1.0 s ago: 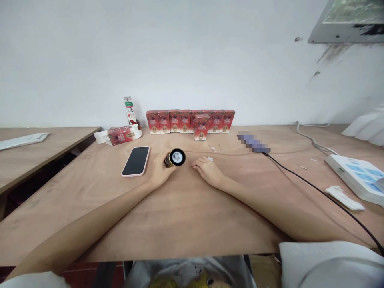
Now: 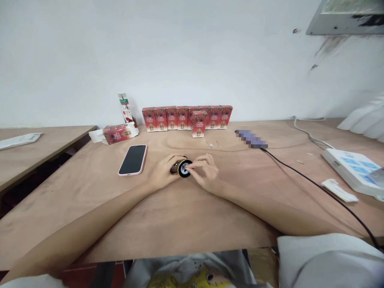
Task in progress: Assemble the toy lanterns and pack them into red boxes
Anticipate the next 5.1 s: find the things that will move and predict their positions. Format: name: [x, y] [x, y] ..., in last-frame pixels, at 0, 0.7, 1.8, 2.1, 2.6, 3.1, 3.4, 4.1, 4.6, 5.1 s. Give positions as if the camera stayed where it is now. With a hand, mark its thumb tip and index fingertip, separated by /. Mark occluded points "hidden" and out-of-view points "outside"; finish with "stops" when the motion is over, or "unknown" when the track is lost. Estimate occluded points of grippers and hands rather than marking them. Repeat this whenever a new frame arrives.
small brass toy lantern: [182, 168] [179, 162] [179, 161] [180, 163] [184, 168] [181, 164] stops
white battery cover: [208, 156] [208, 156] [208, 156] [208, 156] [208, 156] [208, 156] [208, 156] [208, 156] [202, 158] [195, 162]
left hand: [184, 172]/[186, 161] [182, 168]/[181, 156] [181, 167]/[180, 155] [182, 169]/[183, 156] [186, 174]/[187, 162] [183, 170]/[182, 158] stops
right hand: [189, 167]/[189, 168] [198, 162]/[194, 163] [200, 165]/[197, 165] [199, 159]/[196, 158] [191, 165]/[192, 166] [195, 168]/[188, 160] [209, 157]/[206, 154] [204, 157]/[197, 156] [194, 168]/[194, 171] [197, 163]/[191, 161]

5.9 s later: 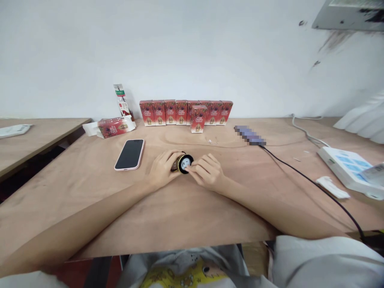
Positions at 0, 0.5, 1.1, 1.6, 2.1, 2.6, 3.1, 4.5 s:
tiny white plastic tab: [211, 141] [211, 141] [211, 141] [211, 141] [211, 141] [211, 141] hidden [189, 162]
right hand: [189, 168]/[191, 174] [185, 174]/[188, 157] [185, 179]/[186, 169] [183, 178]/[185, 168] [185, 178]/[185, 169] [215, 140]/[210, 136] [215, 140]/[211, 137] [193, 167]/[190, 167]

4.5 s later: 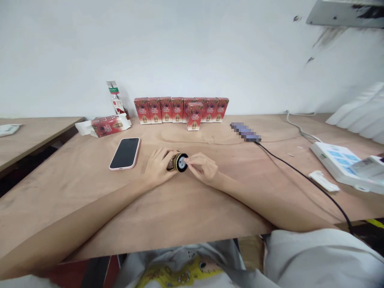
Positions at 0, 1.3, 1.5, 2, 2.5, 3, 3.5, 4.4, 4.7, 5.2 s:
small brass toy lantern: [178, 162] [178, 163] [178, 163] [178, 163] [178, 163] [162, 146] [159, 146] [161, 146] [162, 145] [164, 148]
white battery cover: [182, 163] [182, 164] [182, 165] [183, 166] [172, 156] [160, 145] hidden hidden hidden hidden
thin wire lantern handle: hidden hidden hidden hidden hidden hidden [196, 149] [188, 161] [187, 164] [190, 164]
left hand: [179, 167]/[180, 156] [179, 168]/[180, 156] [179, 167]/[180, 156] [179, 167]/[180, 156] [177, 167]/[180, 156] [172, 150]/[168, 142] [158, 140]/[158, 140] [168, 145]/[164, 140] [168, 145]/[164, 140] [170, 147]/[166, 143]
right hand: [188, 165]/[185, 165] [188, 162]/[191, 161] [187, 163]/[190, 163] [187, 163]/[189, 165] [188, 161]/[189, 167] [207, 144]/[206, 140] [196, 148]/[195, 144] [188, 171]/[183, 165] [195, 174]/[183, 163] [186, 177]/[181, 162]

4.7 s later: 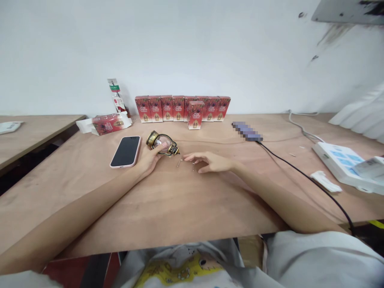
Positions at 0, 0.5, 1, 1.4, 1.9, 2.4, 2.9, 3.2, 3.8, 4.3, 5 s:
small brass toy lantern: [163, 144] [164, 146] [166, 148] [171, 151] stops
thin wire lantern handle: [187, 162] [191, 163] [195, 153] [189, 158] stops
left hand: [169, 144]/[164, 139] [171, 146]/[167, 141] [172, 147]/[167, 143] [176, 150]/[172, 147] [176, 149]/[171, 146] [176, 150]/[171, 146] [177, 150]/[172, 144] [176, 150]/[172, 145] [177, 151]/[172, 146] [174, 149]/[171, 147] [173, 149]/[172, 146]
right hand: [195, 172]/[184, 162] [186, 176]/[182, 160] [187, 160]/[190, 148] [183, 164]/[184, 147] [183, 163]/[183, 146] [184, 162]/[184, 147] [183, 163]/[183, 146] [183, 163]/[183, 147] [183, 164]/[186, 151] [183, 164]/[187, 154] [181, 166]/[184, 153]

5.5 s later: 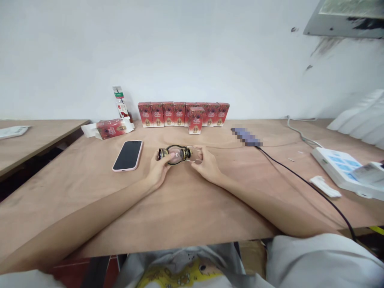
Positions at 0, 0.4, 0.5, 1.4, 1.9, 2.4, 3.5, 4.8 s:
small brass toy lantern: [175, 154] [179, 156] [179, 154] [189, 155] [217, 140] stops
red lantern box with white flaps: [110, 129] [110, 129] [110, 129] [112, 128] [111, 130] [171, 158] [164, 157] [166, 160]
thin wire lantern handle: [196, 155] [183, 162] [184, 159] hidden hidden hidden hidden hidden
left hand: [175, 154]/[169, 150] [189, 170]/[181, 157] [189, 168]/[182, 157] [118, 134]/[107, 117] [118, 136]/[108, 125] [163, 159]/[166, 143] [175, 174]/[191, 175] [176, 177]/[176, 171]
right hand: [192, 161]/[192, 149] [190, 172]/[179, 164] [188, 172]/[178, 163] [185, 163]/[196, 139] [211, 142]/[219, 137] [189, 169]/[186, 158] [192, 169]/[187, 171] [189, 169]/[177, 167]

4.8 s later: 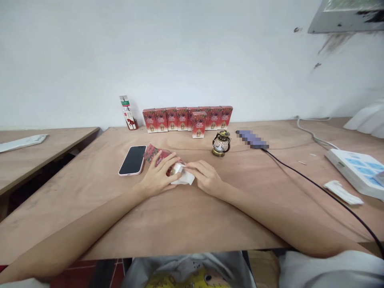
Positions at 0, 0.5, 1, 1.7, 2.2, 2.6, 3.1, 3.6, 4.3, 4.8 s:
red lantern box with white flaps: [168, 164] [168, 165] [169, 165] [167, 166] [167, 166] [169, 168] [177, 153] [177, 163] [186, 161] [186, 159]
left hand: [179, 181]/[179, 175] [177, 182]/[183, 167] [176, 178]/[175, 170] [183, 183]/[179, 174] [184, 185]/[181, 170] [184, 189]/[181, 175] [173, 174]/[163, 149] [175, 167]/[171, 140] [185, 169]/[171, 146] [187, 176]/[174, 149]
right hand: [192, 173]/[180, 171] [185, 184]/[186, 170] [193, 171]/[185, 168] [181, 181]/[186, 174] [181, 180]/[187, 174] [180, 184]/[185, 167] [182, 180]/[176, 168] [183, 186]/[178, 165] [193, 165]/[191, 147] [214, 147]/[218, 133]

